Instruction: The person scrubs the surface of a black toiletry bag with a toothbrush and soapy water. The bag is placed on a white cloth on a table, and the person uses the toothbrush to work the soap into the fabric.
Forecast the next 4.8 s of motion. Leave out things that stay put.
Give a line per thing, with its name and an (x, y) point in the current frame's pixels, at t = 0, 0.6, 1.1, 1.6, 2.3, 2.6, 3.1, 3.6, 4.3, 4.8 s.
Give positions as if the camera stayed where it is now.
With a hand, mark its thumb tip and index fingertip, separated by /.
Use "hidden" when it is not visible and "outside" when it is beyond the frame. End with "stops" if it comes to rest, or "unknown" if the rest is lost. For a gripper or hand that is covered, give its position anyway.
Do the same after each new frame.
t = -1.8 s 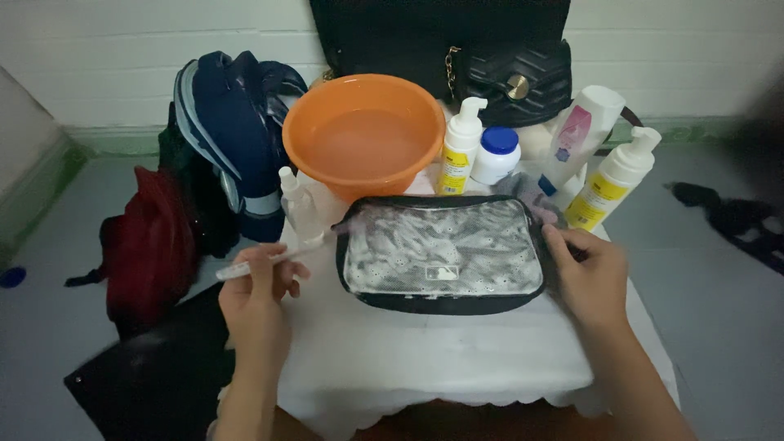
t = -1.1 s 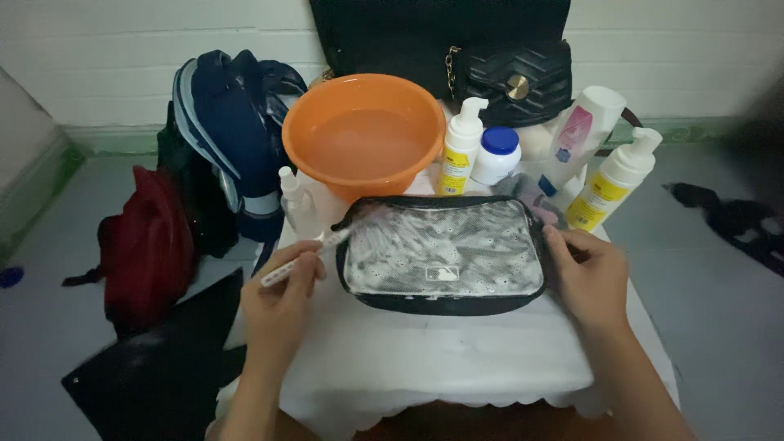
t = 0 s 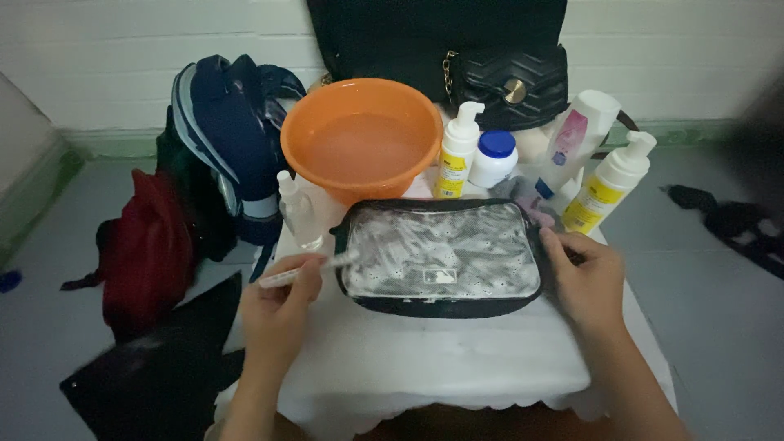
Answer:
white and pink toothbrush: (327, 266) (331, 256) (316, 261) (313, 269) (330, 280) (322, 267) (329, 274) (332, 275) (332, 287) (456, 308)
left hand: (316, 267)/(330, 266) (313, 265)/(319, 264) (302, 264)/(319, 267) (302, 265)/(320, 275) (314, 269)/(329, 275) (312, 267)/(325, 273) (316, 269)/(332, 275) (315, 269)/(330, 278) (316, 278)/(329, 286) (457, 329)/(453, 322)

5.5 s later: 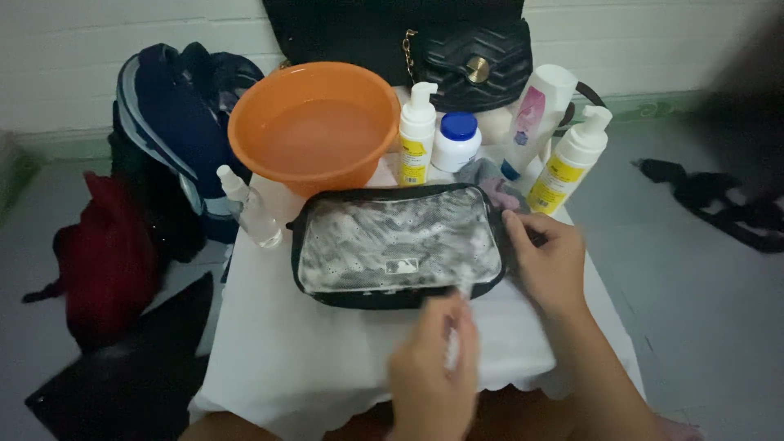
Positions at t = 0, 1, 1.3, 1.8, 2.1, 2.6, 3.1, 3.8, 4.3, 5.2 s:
white and pink toothbrush: (461, 306) (369, 305) (287, 254) (302, 269) (295, 260) (290, 256) (296, 259) (290, 278) (298, 270) (293, 272)
left hand: (471, 316)/(463, 306) (373, 308)/(370, 292) (284, 258)/(289, 253) (275, 258)/(293, 266) (282, 261)/(295, 264) (278, 260)/(291, 260) (289, 262)/(294, 267) (271, 263)/(290, 275) (286, 267)/(288, 285) (290, 272)/(287, 292)

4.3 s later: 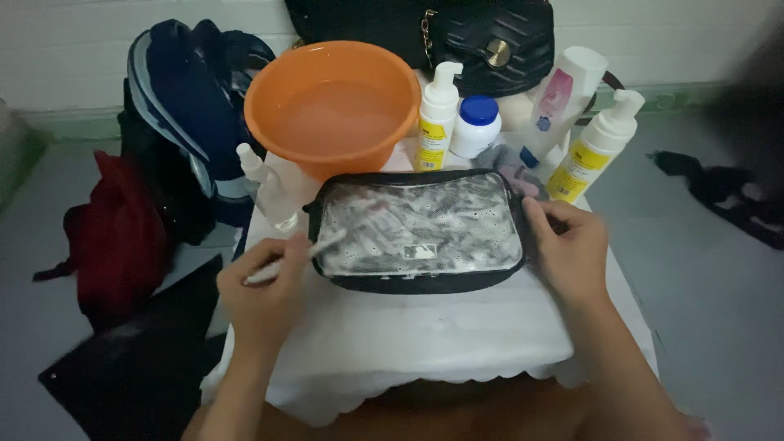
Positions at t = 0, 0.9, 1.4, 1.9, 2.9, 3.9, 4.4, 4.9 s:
white and pink toothbrush: (315, 249) (310, 250) (309, 262) (332, 330) (437, 314) (399, 296) (360, 330) (329, 330)
left hand: (303, 246)/(304, 264) (307, 251)/(303, 270) (308, 255)/(302, 278) (316, 334)/(316, 345) (405, 315)/(405, 322) (393, 309)/(388, 313) (361, 346)/(352, 344) (327, 361)/(319, 351)

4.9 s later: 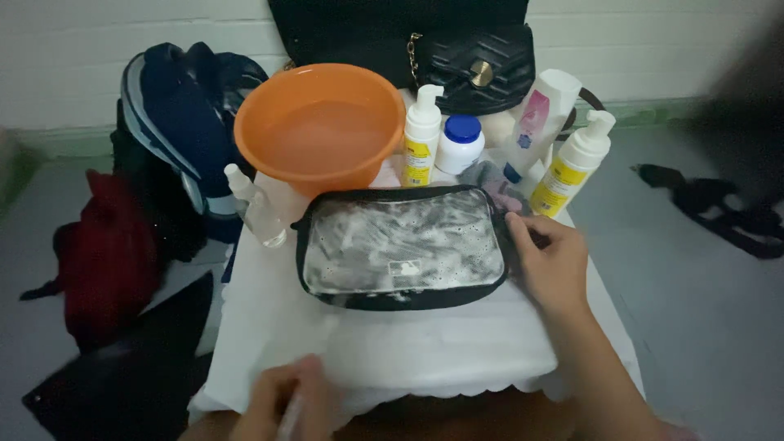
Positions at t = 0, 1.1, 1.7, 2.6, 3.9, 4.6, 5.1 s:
white and pink toothbrush: (318, 349) (274, 271) (268, 284) (283, 289) (275, 273) (267, 262) (270, 250)
left hand: (316, 380)/(308, 370) (258, 276)/(270, 275) (254, 268)/(271, 276) (256, 267)/(274, 290) (261, 268)/(275, 284) (257, 250)/(268, 276) (250, 241)/(269, 264)

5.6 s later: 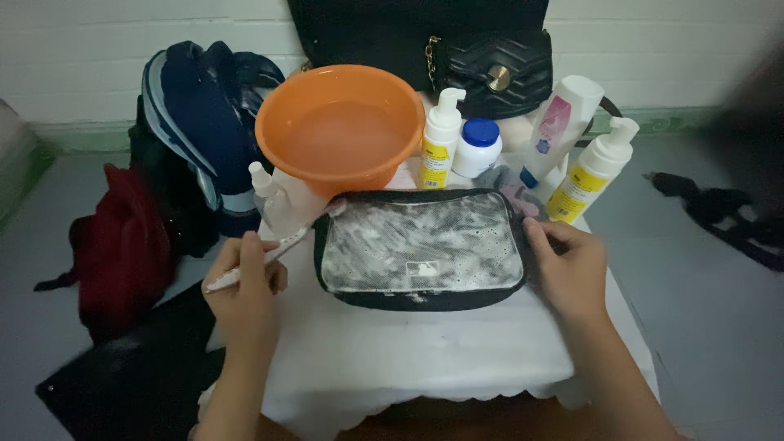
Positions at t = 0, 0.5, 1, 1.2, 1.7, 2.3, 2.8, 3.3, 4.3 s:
white and pink toothbrush: (278, 250) (297, 261) (322, 266) (322, 263) (359, 257) (406, 255) (426, 250) (429, 299) (454, 318)
left hand: (256, 238)/(274, 262) (274, 248)/(289, 269) (311, 256)/(312, 266) (323, 257)/(318, 270) (365, 256)/(359, 256) (396, 257)/(393, 254) (423, 250)/(418, 253) (433, 316)/(423, 305) (444, 325)/(440, 333)

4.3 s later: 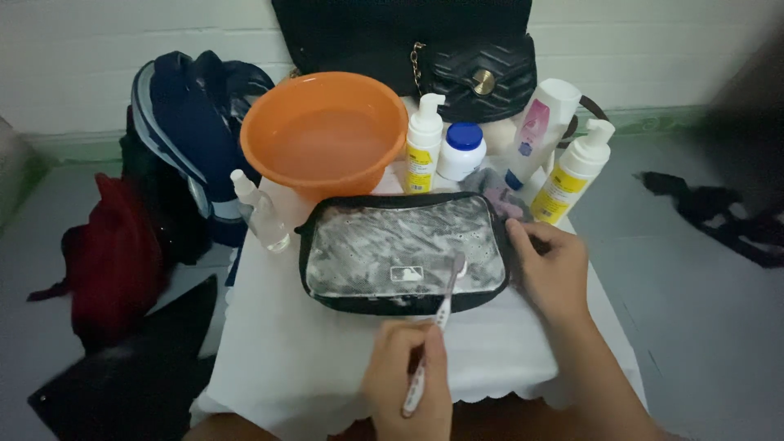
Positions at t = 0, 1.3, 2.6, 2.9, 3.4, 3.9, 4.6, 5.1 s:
white and pink toothbrush: (439, 326) (460, 299) (445, 251) (409, 241) (390, 246) (414, 233) (443, 245) (447, 266)
left hand: (428, 334)/(425, 341) (462, 302)/(454, 305) (440, 241)/(428, 258) (416, 241)/(407, 254) (405, 248)/(397, 255) (422, 233)/(413, 243) (446, 236)/(432, 250) (451, 253)/(435, 266)

